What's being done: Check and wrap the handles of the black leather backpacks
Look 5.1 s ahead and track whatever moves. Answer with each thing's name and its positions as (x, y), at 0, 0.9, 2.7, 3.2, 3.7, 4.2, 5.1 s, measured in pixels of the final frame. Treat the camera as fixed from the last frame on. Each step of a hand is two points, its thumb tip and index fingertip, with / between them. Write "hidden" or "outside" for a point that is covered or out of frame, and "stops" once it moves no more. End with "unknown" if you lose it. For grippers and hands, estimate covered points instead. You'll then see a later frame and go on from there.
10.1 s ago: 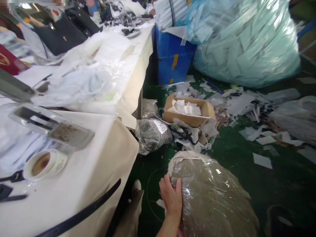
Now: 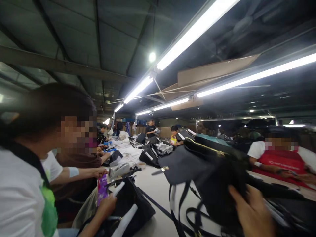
black leather backpack with gold zipper: (212, 179) outside stops
left hand: (120, 195)/(118, 201) outside unknown
right hand: (226, 187)/(223, 180) outside unknown

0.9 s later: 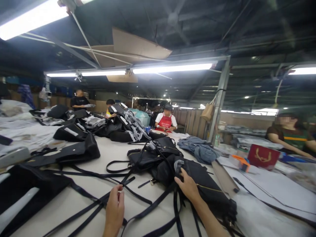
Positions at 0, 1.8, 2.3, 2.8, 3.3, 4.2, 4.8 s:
black leather backpack with gold clasp: (203, 186) (179, 182) (177, 219) outside outside stops
left hand: (122, 191)/(122, 188) (199, 204)/(196, 207) unknown
right hand: (178, 176)/(179, 169) outside/(177, 232) outside outside outside outside outside

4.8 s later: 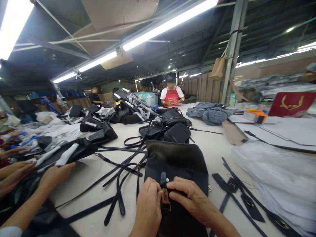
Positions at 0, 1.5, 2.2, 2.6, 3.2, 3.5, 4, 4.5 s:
black leather backpack with gold clasp: (177, 184) (176, 184) (177, 190) stops
left hand: (157, 190)/(161, 199) (158, 201)/(160, 211) (167, 205)/(157, 201) (165, 201)/(159, 194) (166, 205)/(167, 208) (169, 197)/(170, 204) (165, 204)/(167, 205) (158, 196)/(166, 198)
right hand: (170, 194)/(167, 199) (168, 191)/(166, 198) (168, 194)/(166, 205) (169, 191)/(164, 200) (170, 195)/(171, 204) (170, 194)/(172, 203) (169, 193)/(171, 203) (169, 191)/(173, 202)

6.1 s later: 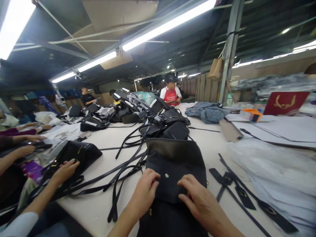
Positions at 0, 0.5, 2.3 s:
left hand: (158, 184)/(164, 181) (153, 177)/(157, 174) (121, 155)/(121, 146)

